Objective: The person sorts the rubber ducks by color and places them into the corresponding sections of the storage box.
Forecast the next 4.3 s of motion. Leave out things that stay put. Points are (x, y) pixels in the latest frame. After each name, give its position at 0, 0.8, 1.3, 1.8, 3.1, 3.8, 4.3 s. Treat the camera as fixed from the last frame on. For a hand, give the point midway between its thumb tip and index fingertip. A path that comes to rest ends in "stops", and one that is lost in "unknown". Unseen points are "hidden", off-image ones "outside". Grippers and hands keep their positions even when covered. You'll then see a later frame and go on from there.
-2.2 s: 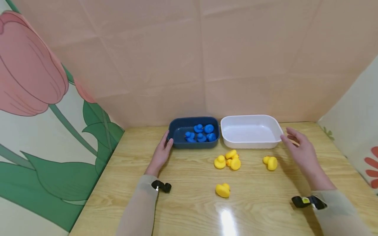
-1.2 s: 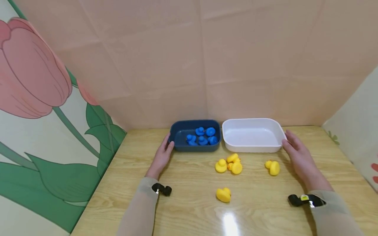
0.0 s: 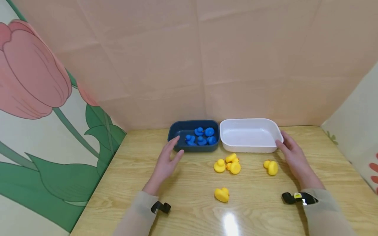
yellow rubber duck: (221, 195) (221, 195) (221, 195) (221, 195) (222, 194) (222, 177) (221, 159)
left hand: (189, 143) (223, 179) (230, 192) (231, 193) (230, 195) (230, 179) (228, 160)

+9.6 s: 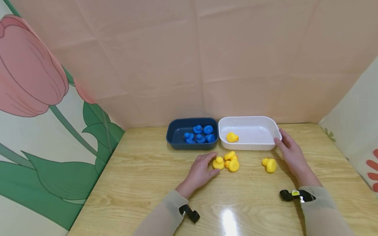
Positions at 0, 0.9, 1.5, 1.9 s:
yellow rubber duck: (219, 163) (218, 163) (219, 157) (220, 149)
left hand: (226, 161) (226, 162) (226, 157) (227, 149)

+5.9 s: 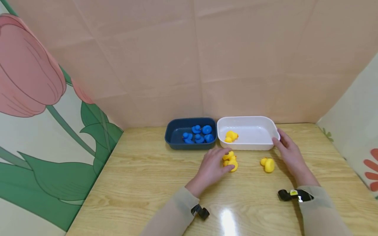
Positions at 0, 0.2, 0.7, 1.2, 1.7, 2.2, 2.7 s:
left hand: (240, 157) (241, 160) (242, 164) stops

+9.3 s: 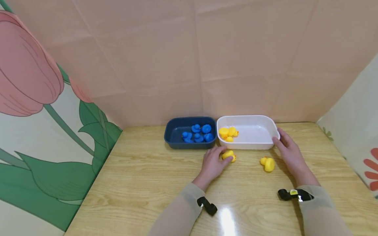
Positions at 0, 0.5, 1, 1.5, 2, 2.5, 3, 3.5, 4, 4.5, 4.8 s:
yellow rubber duck: (229, 155) (228, 155) (228, 155) (229, 155) (229, 156) (229, 156) (230, 157) (231, 158) (231, 159) (230, 153) (229, 146)
left hand: (237, 152) (237, 153) (237, 153) (238, 153) (238, 155) (239, 155) (238, 155) (239, 156) (240, 159) (240, 153) (238, 145)

